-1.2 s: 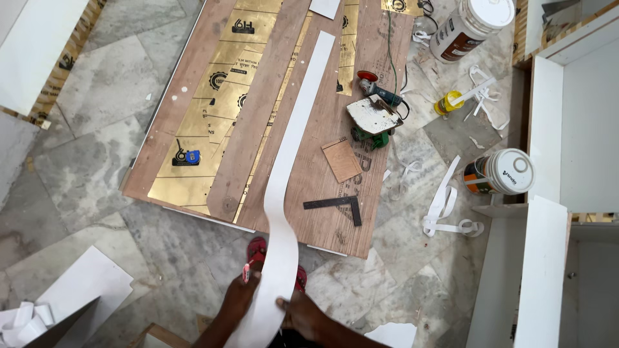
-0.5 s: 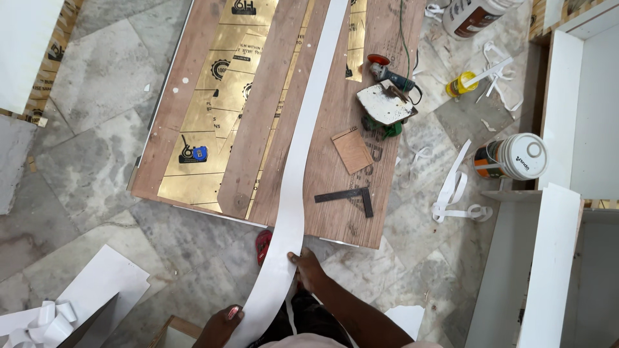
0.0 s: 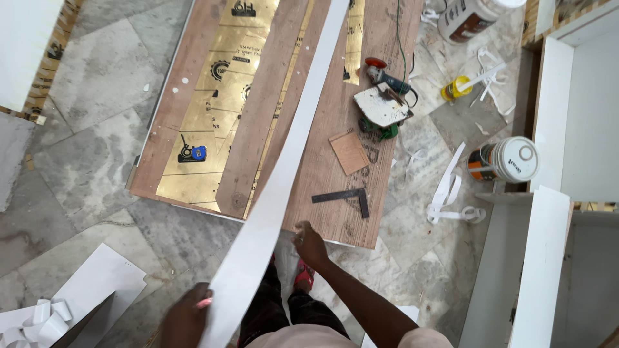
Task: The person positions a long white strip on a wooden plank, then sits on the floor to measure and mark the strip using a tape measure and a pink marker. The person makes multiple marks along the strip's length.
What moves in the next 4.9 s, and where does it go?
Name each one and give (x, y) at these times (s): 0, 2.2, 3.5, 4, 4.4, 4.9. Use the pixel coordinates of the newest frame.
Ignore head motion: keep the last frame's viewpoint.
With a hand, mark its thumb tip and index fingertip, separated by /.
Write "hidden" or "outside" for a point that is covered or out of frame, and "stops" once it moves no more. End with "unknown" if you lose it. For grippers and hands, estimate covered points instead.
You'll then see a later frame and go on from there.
long white laminate strip: (283, 174) (386, 107) (514, 130) (516, 53) (480, 26) (336, 152)
pink marker: (204, 304) hidden hidden hidden hidden (308, 155)
left hand: (210, 295)/(209, 287) (316, 336)/(325, 305) unknown
right hand: (292, 239)/(298, 226) outside outside (401, 247)/(393, 250) (377, 246)/(374, 250) (355, 310)/(353, 316)

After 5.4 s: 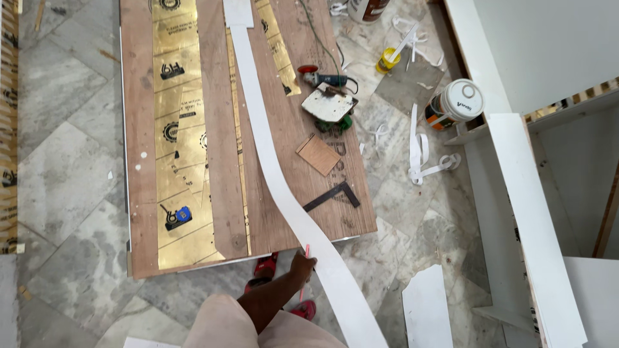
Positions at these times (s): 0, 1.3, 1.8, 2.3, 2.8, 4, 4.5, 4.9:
long white laminate strip: (295, 213) (263, 109) (256, 136) (250, 106) (256, 105) (271, 193) stops
pink marker: (306, 266) (264, 140) (274, 228) (262, 184) (262, 175) (258, 274) (266, 316) (254, 337)
left hand: (319, 256)/(310, 252) (276, 141)/(260, 136) (286, 227)/(281, 233) (272, 185)/(264, 182) (273, 177)/(262, 175) (267, 273)/(268, 272) (270, 316)/(268, 306) (257, 338)/(257, 325)
right hand: (373, 327)/(374, 334) (319, 226)/(319, 231) (295, 211)/(300, 209) (285, 242)/(287, 246) (291, 204)/(293, 208) (348, 303)/(350, 295) (338, 330)/(340, 322) (329, 334)/(332, 324)

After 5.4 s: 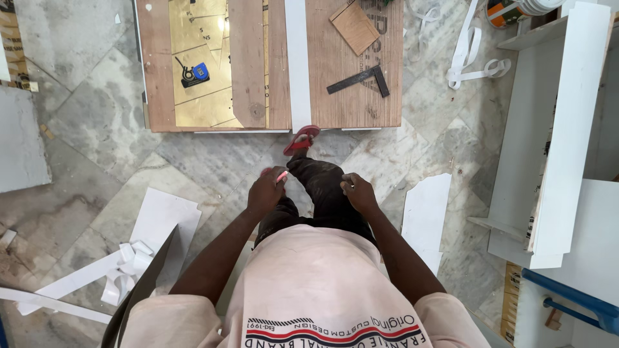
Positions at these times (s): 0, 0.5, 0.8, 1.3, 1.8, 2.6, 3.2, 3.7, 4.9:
pink marker: (281, 177) (296, 144) (330, 138) (336, 113) (282, 4) outside outside outside outside
left hand: (285, 178)/(285, 170) (303, 145)/(299, 139) (337, 137)/(332, 133) (343, 112)/(340, 106) outside outside outside outside outside
right hand: (342, 183)/(344, 178) (359, 155)/(363, 149) (380, 158)/(380, 153) (377, 157)/(377, 152) (319, 72)/(319, 70) outside outside outside outside

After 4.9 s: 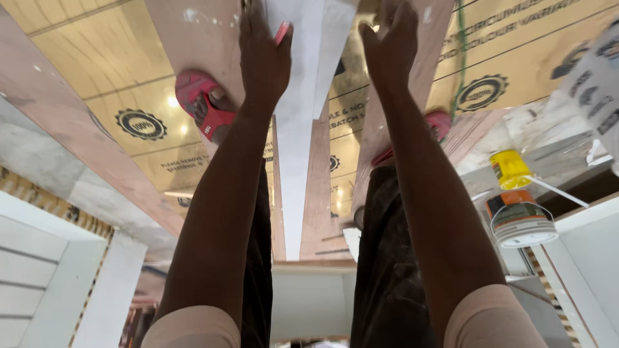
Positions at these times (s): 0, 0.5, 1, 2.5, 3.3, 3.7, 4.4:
long white laminate strip: (302, 68) (293, 45) (290, 47) (293, 28) outside outside outside
pink marker: (281, 34) (282, 37) (273, 33) (273, 28) (285, 13) (312, 35) (310, 111)
small white and gold laminate sheet: (334, 43) (331, 35) (330, 43) (341, 51) (440, 80) (486, 102) (410, 69)
gold printed laminate offcut strip: (348, 102) (348, 102) (348, 102) (325, 153) (529, 8) (609, 7) outside
left hand: (289, 25)/outside (285, 26)/outside (278, 26)/outside (284, 18)/outside (284, 9)/outside (304, 36)/outside (332, 106)/(325, 115)
right hand: (363, 25)/(392, 9) outside outside (331, 15)/outside (478, 83)/(496, 66) (539, 122)/(554, 110) (484, 27)/outside

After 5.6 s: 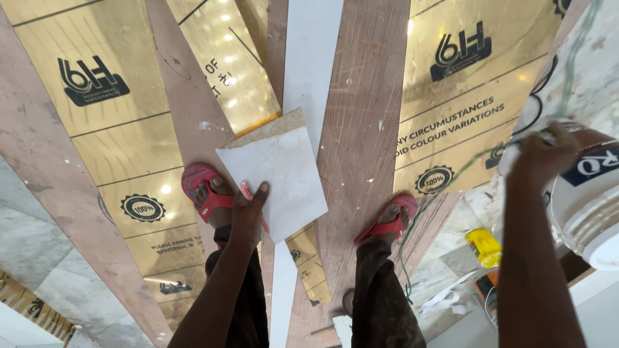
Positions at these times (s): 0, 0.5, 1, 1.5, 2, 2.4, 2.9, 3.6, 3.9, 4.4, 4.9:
pink marker: (250, 196) (309, 199) (365, 236) (381, 248) (397, 224) (372, 236) outside outside outside outside outside
small white and gold laminate sheet: (276, 176) (351, 199) (415, 252) (430, 244) (434, 243) (412, 250) (427, 314) hidden hidden outside outside
gold printed laminate offcut strip: (247, 97) (346, 125) (454, 202) (519, 243) (501, 258) (454, 262) outside hidden hidden outside outside
green power cord: (513, 145) outside stops
left hand: (265, 186)/(268, 179) (325, 206)/(324, 191) (383, 242)/(374, 225) (405, 246)/(395, 234) (415, 238)/(396, 212) (389, 247)/(373, 219) outside/(346, 312) outside outside outside outside
right hand: (535, 139)/(538, 130) (366, 206)/(372, 192) (422, 268)/(435, 249) (448, 259)/(454, 241) (453, 258)/(463, 241) (426, 265)/(431, 244) outside/(440, 306) unknown

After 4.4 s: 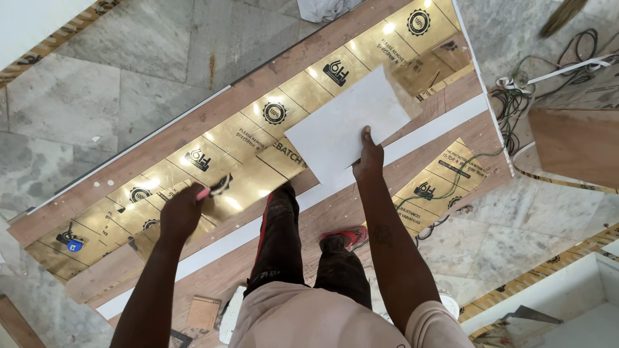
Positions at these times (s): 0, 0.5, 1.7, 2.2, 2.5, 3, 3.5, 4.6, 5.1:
pink marker: (203, 194) (242, 201) (421, 92) (371, 44) (334, 24) outside (332, 196) (293, 219) (274, 255)
small white and gold laminate sheet: (350, 128) (373, 194) (496, 111) (465, 35) outside outside (277, 154) (245, 185) (208, 198)
gold printed laminate offcut strip: (276, 162) (196, 169) stops
left hand: (204, 195)/(203, 191) (246, 203)/(244, 203) (450, 116)/(424, 85) (397, 61)/(377, 37) (363, 36)/(345, 21) outside (309, 173)/(306, 174) (262, 215)/(256, 207) (248, 258)/(236, 248)
right hand: (367, 128)/(360, 130) (376, 187)/(377, 194) (520, 118)/(507, 106) (512, 45)/(491, 34) outside outside (345, 120)/(314, 83) (272, 138)/(268, 134) (234, 140)/(220, 120)

